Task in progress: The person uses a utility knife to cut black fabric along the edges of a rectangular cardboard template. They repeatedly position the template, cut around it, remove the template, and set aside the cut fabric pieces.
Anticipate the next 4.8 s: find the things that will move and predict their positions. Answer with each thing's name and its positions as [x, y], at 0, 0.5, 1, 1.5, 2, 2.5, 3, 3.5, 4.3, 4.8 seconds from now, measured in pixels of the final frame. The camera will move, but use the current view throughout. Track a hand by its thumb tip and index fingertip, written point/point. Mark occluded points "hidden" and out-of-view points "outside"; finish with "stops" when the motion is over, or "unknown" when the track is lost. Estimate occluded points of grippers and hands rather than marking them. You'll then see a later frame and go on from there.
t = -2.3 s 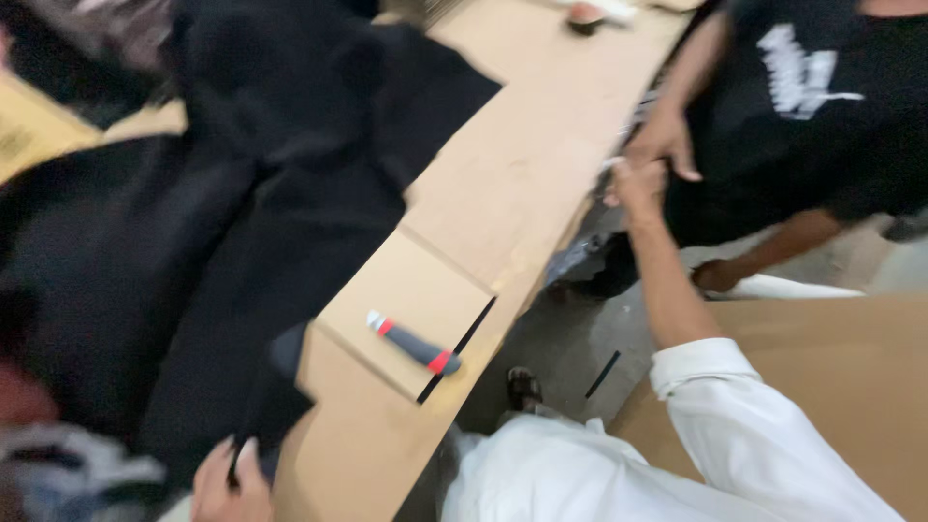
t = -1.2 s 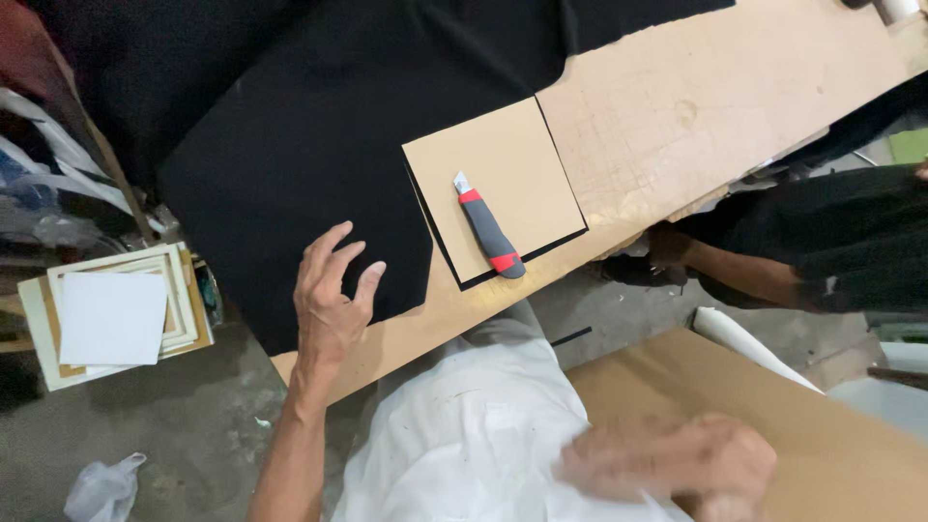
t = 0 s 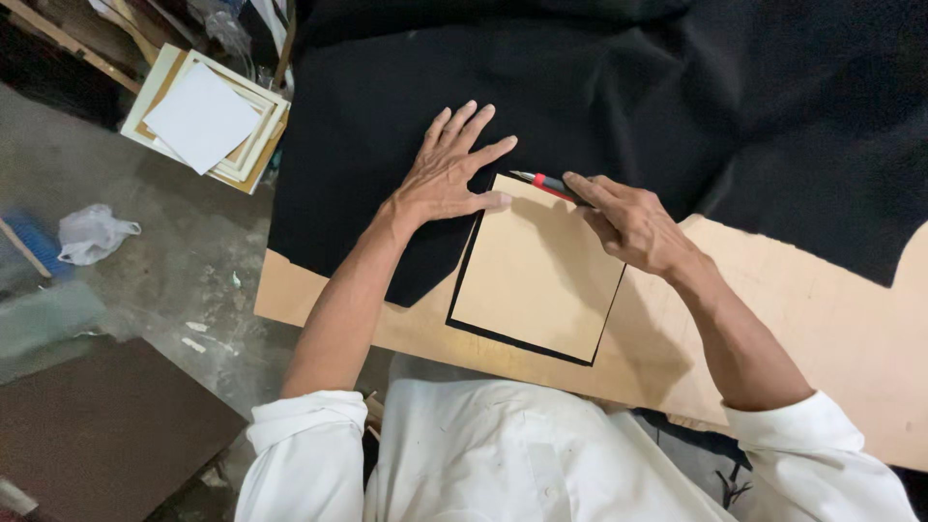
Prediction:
red and grey utility knife: [558, 187] [545, 183] [542, 185] [539, 185] [566, 194] [626, 216] [680, 241] [740, 274] [765, 303] [765, 303]
square cardboard template: [541, 268] [541, 268] [541, 268] [541, 268] [541, 268] [541, 268] [541, 268] [541, 268] [557, 303] [580, 331]
left hand: [515, 208]/[518, 138] [513, 216]/[519, 147] [515, 217]/[521, 147] [514, 219]/[518, 147] [509, 217]/[515, 145] [504, 216]/[509, 145] [499, 214]/[504, 144] [500, 210]/[507, 140] [491, 312]/[481, 262] [527, 298]/[526, 255]
right hand: [588, 214]/[570, 171] [578, 203]/[554, 168] [582, 206]/[552, 168] [583, 211]/[552, 171] [620, 230]/[583, 178] [670, 243]/[643, 204] [731, 275]/[698, 227] [744, 310]/[764, 277] [595, 356]/[596, 335] [618, 374]/[635, 351]

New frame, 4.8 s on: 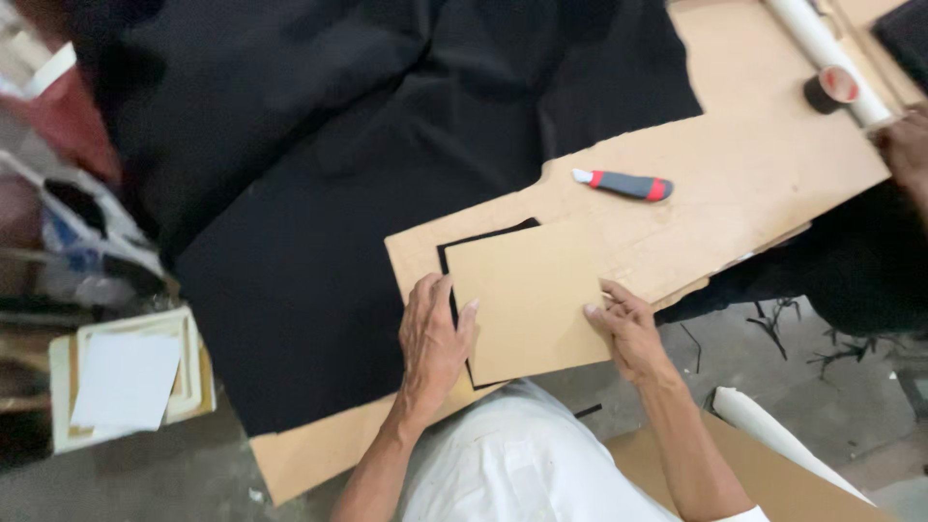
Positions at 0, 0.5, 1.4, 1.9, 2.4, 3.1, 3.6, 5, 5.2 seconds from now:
square cardboard template: [531, 300] [534, 297] [395, 230] [351, 247] [432, 241] [523, 235] [594, 255] [535, 299] [535, 299]
large black fabric sheet: [355, 130] [355, 130] [355, 130] [355, 130] [355, 130] [355, 130] [398, 146] [389, 92] [398, 89]
black fabric square: [448, 276] [448, 276] [448, 276] [568, 184] outside hidden hidden hidden hidden
left hand: [475, 308]/[449, 278] [557, 383]/[556, 306] [402, 290]/[402, 281] [373, 285]/[371, 266] unknown
right hand: [586, 308]/[585, 283] [588, 290]/[562, 280] [544, 261]/[552, 218] [566, 177]/[572, 141] outside [606, 250]/[599, 232] [662, 243]/[656, 234] [668, 96]/[698, 94] [678, 81]/[683, 77]

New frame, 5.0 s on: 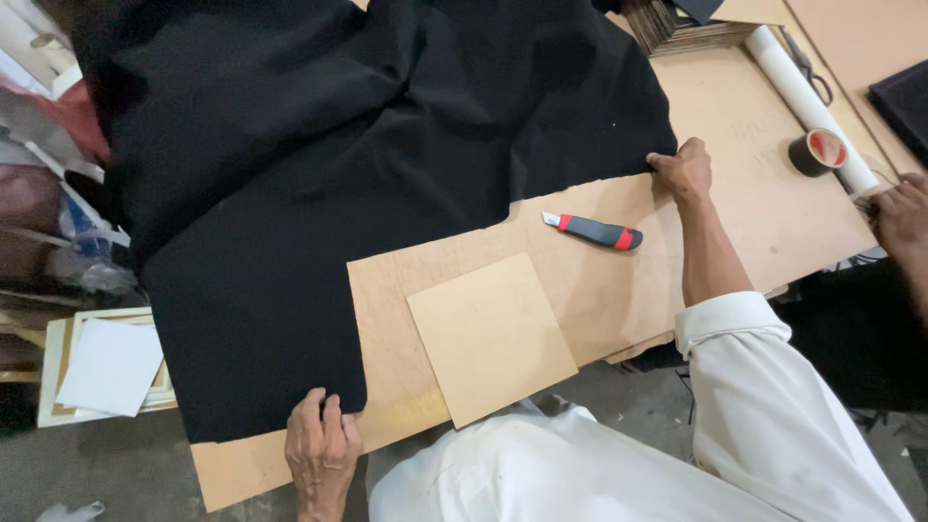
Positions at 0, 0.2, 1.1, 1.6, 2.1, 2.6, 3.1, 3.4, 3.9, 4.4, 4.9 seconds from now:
square cardboard template: [492, 338] [492, 338] [492, 338] [492, 338] [493, 335] [470, 339] [335, 340] [339, 345] stops
large black fabric sheet: [370, 130] [373, 130] [377, 189] [404, 140] [387, 206] stops
left hand: [340, 415]/[332, 399] [336, 415]/[332, 400] [399, 421]/[356, 401] [161, 259]/[146, 242] [446, 402]/[429, 363] [421, 388]/[407, 344] [279, 386]/[272, 349] [281, 392]/[279, 356] [286, 389]/[284, 362] [276, 382]/[279, 364] [277, 379]/[278, 364]
right hand: [642, 150]/[673, 150] [651, 136]/[658, 133] unknown

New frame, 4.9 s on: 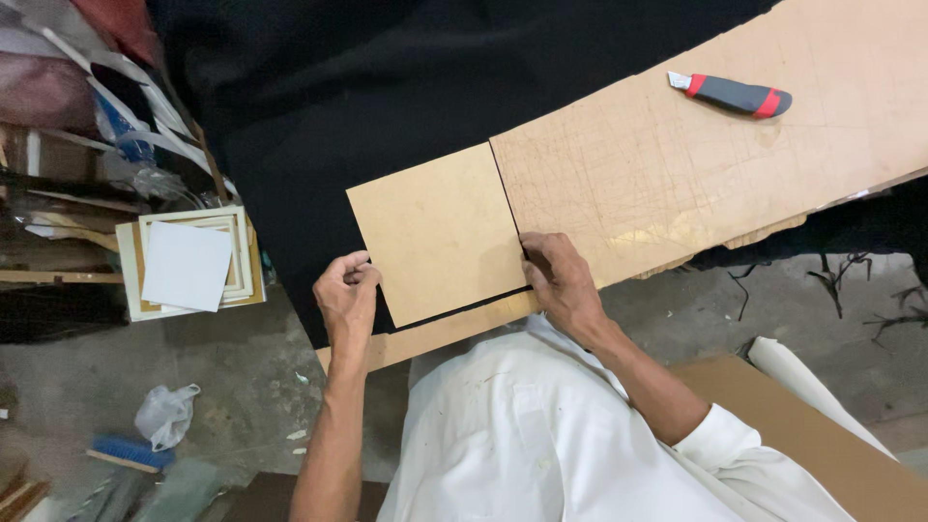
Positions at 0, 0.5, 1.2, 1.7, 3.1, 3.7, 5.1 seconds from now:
red and grey utility knife: [732, 94] [720, 89] [433, 248] [360, 228] [383, 234] [416, 308] [492, 182]
left hand: [369, 269]/[367, 255] [311, 272]/[298, 258] [361, 282]/[325, 179] [370, 283]/[341, 178] [374, 282]/[349, 173] [380, 279]/[352, 166] [338, 249]/[291, 183]
right hand: [534, 266]/[528, 240] [724, 106]/[757, 55] [459, 269]/[464, 228] [392, 259]/[378, 215] [405, 267]/[406, 226] [443, 357]/[437, 306] [510, 204]/[497, 170]

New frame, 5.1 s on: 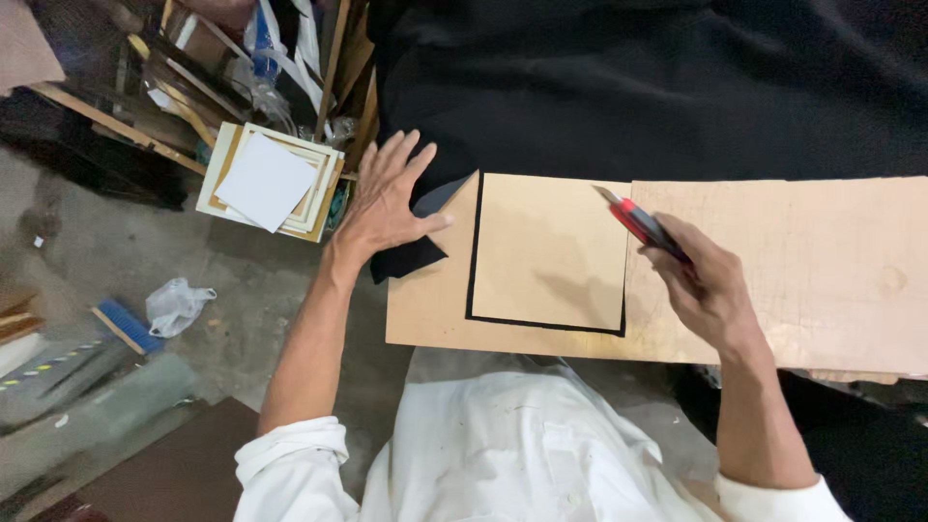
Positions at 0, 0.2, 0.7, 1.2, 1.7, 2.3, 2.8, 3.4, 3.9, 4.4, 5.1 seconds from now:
red and grey utility knife: [645, 226] [557, 185] [530, 178] [525, 176] [537, 178] [618, 189] [670, 196] [772, 230] [772, 230] [772, 230] [786, 231]
square cardboard template: [551, 251] [551, 251] [551, 251] [551, 251] [551, 251] [551, 251] [551, 251] [551, 251] [550, 274] [572, 295] [714, 135]
black fabric square: hidden hidden hidden hidden hidden hidden hidden [535, 329] [535, 329] [535, 329] [536, 272]
left hand: [447, 226]/[435, 150] [486, 215]/[484, 133] [502, 222]/[497, 144] [505, 221]/[497, 143] [497, 224]/[491, 142] [488, 228]/[485, 145] [482, 225]/[479, 143] [494, 259]/[454, 218] [489, 292]/[483, 281] [476, 285]/[477, 284] [491, 313]/[461, 280]
right hand: [649, 254]/[651, 217] [587, 206]/[573, 177] [564, 188]/[544, 161] [558, 186]/[539, 159] [586, 196]/[552, 162] [673, 198]/[638, 174] [726, 217]/[694, 182] [682, 293]/[709, 258] [616, 310]/[614, 294] [648, 350]/[648, 328] [748, 227]/[773, 209]

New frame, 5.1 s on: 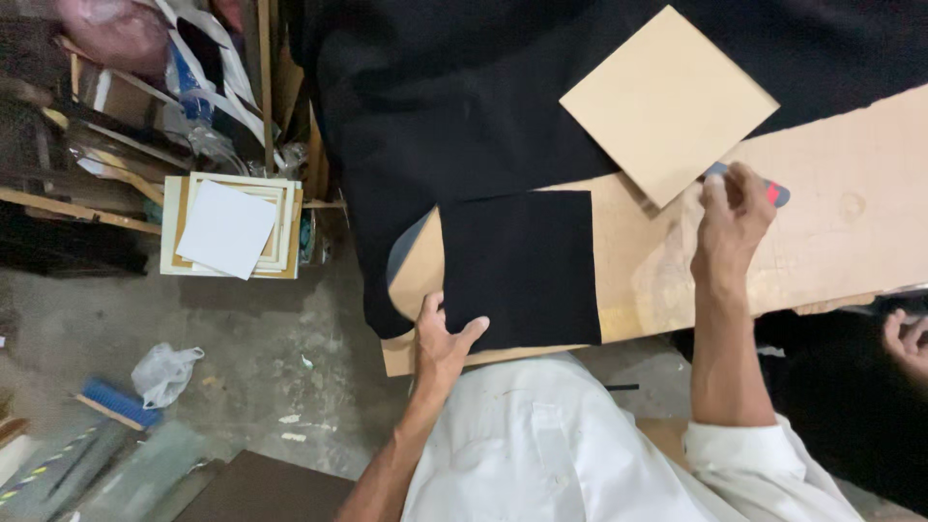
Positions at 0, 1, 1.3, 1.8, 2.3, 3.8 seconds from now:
red and grey utility knife: [747, 183] [575, 195] [573, 194] [550, 169] [596, 243] [476, 434]
large black fabric sheet: [536, 80] [536, 80] [536, 80] [536, 80] [536, 80] [417, 47]
black fabric square: [519, 270] [517, 281] [522, 283] [523, 279] [515, 283] [485, 320]
left hand: [483, 319]/[447, 291] [493, 336]/[459, 317] [495, 340]/[457, 319] [494, 350]/[456, 350] [433, 186]/[448, 175] [483, 246]/[510, 227]
right hand: [711, 185]/[731, 163] [595, 209]/[590, 190] [596, 208]/[592, 194] [561, 197]/[555, 180] [596, 257]/[595, 244] [462, 420]/[508, 424]

